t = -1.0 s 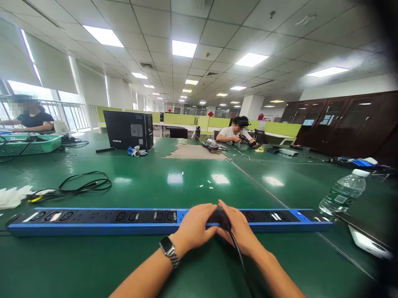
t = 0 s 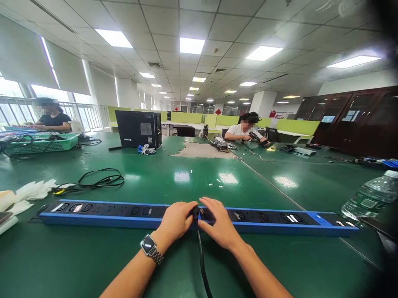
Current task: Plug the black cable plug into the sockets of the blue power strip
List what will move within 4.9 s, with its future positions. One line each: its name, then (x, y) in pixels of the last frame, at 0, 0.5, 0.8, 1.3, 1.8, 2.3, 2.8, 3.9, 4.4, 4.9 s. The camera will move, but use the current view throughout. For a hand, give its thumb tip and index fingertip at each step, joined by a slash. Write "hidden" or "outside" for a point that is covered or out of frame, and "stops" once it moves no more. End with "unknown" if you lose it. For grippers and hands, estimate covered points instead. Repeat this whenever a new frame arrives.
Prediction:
black power plug with cable: (195, 212) (227, 200) (234, 212) (235, 212) (226, 211) (209, 193) (157, 207) (195, 215) stops
left hand: (191, 216)/(199, 205) (195, 230)/(194, 199) (198, 223)/(197, 202) (223, 225)/(225, 204) (228, 220)/(231, 203) (209, 196)/(210, 186) (160, 211)/(164, 203) (170, 224)/(168, 202) (191, 223)/(197, 199) (188, 209)/(196, 201)
right hand: (201, 221)/(200, 201) (222, 205)/(222, 195) (231, 215)/(230, 206) (231, 216)/(228, 206) (230, 217)/(227, 205) (230, 227)/(236, 206) (228, 225)/(232, 209) (194, 215)/(189, 207) (195, 213)/(191, 205) (200, 227)/(203, 202)

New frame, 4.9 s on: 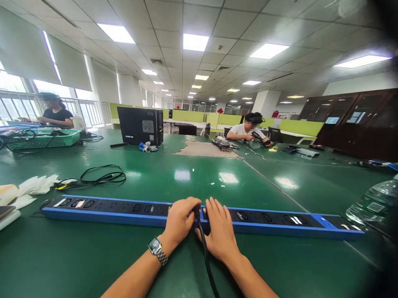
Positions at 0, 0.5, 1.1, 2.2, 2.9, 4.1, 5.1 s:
black power plug with cable: (197, 211) (159, 207) (172, 198) (235, 213) (207, 202) (239, 212) (167, 202)
left hand: (191, 207)/(200, 200) (160, 208)/(167, 200) (158, 220)/(158, 189) (205, 214)/(206, 203) (207, 202)/(215, 196) (198, 228)/(194, 203) (168, 204)/(174, 193)
right hand: (202, 225)/(206, 201) (197, 224)/(202, 203) (171, 200)/(171, 191) (232, 213)/(228, 205) (229, 226)/(237, 207) (236, 214)/(235, 205) (231, 227)/(236, 207)

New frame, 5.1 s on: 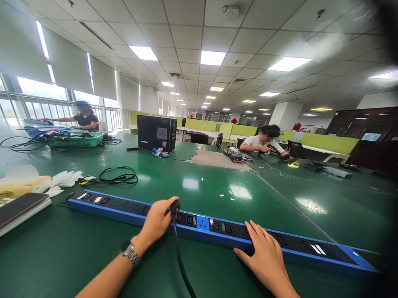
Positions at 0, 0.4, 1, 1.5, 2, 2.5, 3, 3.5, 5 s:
black power plug with cable: (175, 207) (169, 214) (168, 213) (203, 221) (207, 220) (206, 220) (185, 202) (169, 213) (248, 230)
left hand: (176, 210)/(182, 199) (164, 217)/(175, 207) (163, 225)/(171, 206) (171, 229)/(172, 207) (190, 231)/(191, 209) (190, 227)/(192, 210) (186, 206)/(190, 196) (169, 214)/(174, 205) (177, 224)/(179, 204)
right hand: (240, 245)/(246, 224) (226, 235)/(233, 219) (169, 211)/(167, 202) (203, 224)/(201, 215) (206, 220)/(205, 211) (204, 223)/(201, 212) (203, 235)/(207, 212) (201, 232)/(205, 214) (242, 230)/(240, 221)

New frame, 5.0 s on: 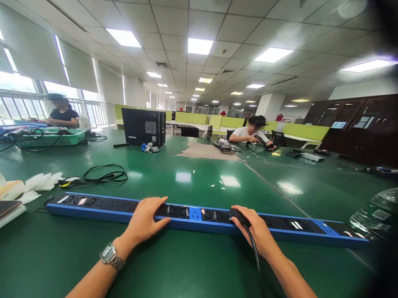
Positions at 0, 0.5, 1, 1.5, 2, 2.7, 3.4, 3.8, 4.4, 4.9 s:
black power plug with cable: (237, 215) (231, 209) (197, 211) (239, 201) (237, 212) (237, 216) (195, 212) (202, 209) (233, 217) (213, 206)
left hand: (169, 218)/(170, 198) (225, 212)/(229, 203) (193, 218)/(198, 203) (194, 226)/(192, 207) (196, 224)/(193, 207) (232, 216)/(239, 208) (196, 215)/(202, 205) (191, 224)/(193, 200) (217, 221)/(218, 202) (206, 204)/(213, 196)
right hand: (231, 216)/(229, 209) (232, 230)/(236, 210) (222, 224)/(228, 208) (234, 205)/(234, 196) (234, 214)/(231, 207) (229, 229)/(235, 207) (213, 226)/(215, 207) (201, 209)/(200, 201) (230, 217)/(228, 208) (229, 230)/(235, 210)

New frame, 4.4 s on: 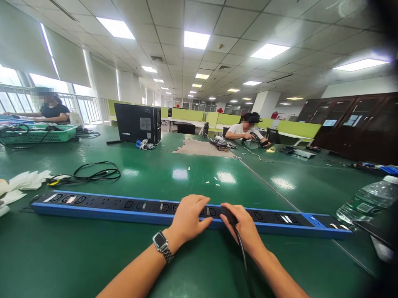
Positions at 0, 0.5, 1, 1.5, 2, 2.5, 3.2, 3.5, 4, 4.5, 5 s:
black power plug with cable: (226, 214) (206, 203) (152, 205) (149, 208) (194, 206) (189, 210) (160, 196) (152, 206) (152, 206) (189, 208) (192, 207)
left hand: (210, 218)/(211, 199) (199, 201)/(206, 193) (153, 206)/(160, 198) (149, 217)/(155, 187) (155, 218)/(155, 189) (170, 220)/(172, 197) (165, 199)/(169, 188) (152, 209)/(159, 198) (146, 216)/(152, 189) (155, 218)/(154, 191) (155, 216)/(155, 192)
right hand: (223, 214)/(221, 205) (222, 226)/(228, 206) (216, 225)/(220, 203) (147, 212)/(147, 198) (189, 206)/(188, 199) (188, 217)/(194, 192) (194, 222)/(203, 195) (189, 220)/(200, 195) (150, 208)/(150, 200) (185, 207)/(187, 200) (189, 209)/(190, 207)

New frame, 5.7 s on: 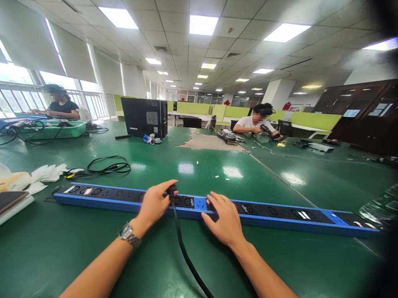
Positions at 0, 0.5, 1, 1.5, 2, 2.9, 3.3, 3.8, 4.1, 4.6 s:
black power plug with cable: (171, 190) (164, 197) (167, 198) (163, 196) (164, 200) (202, 204) (162, 189) (165, 199) (162, 199) (205, 202)
left hand: (178, 195)/(181, 186) (167, 199)/(172, 194) (167, 200)/(172, 192) (166, 200)/(170, 194) (163, 211)/(167, 181) (198, 212)/(203, 196) (165, 190)/(166, 182) (165, 202)/(169, 192) (159, 209)/(163, 183) (164, 210)/(164, 184)
right hand: (206, 213)/(207, 198) (207, 206)/(206, 199) (181, 198)/(177, 197) (188, 198)/(183, 199) (165, 204)/(163, 192) (204, 213)/(207, 191) (203, 212)/(206, 195) (188, 209)/(189, 195) (163, 201)/(161, 191) (200, 204)/(200, 198)

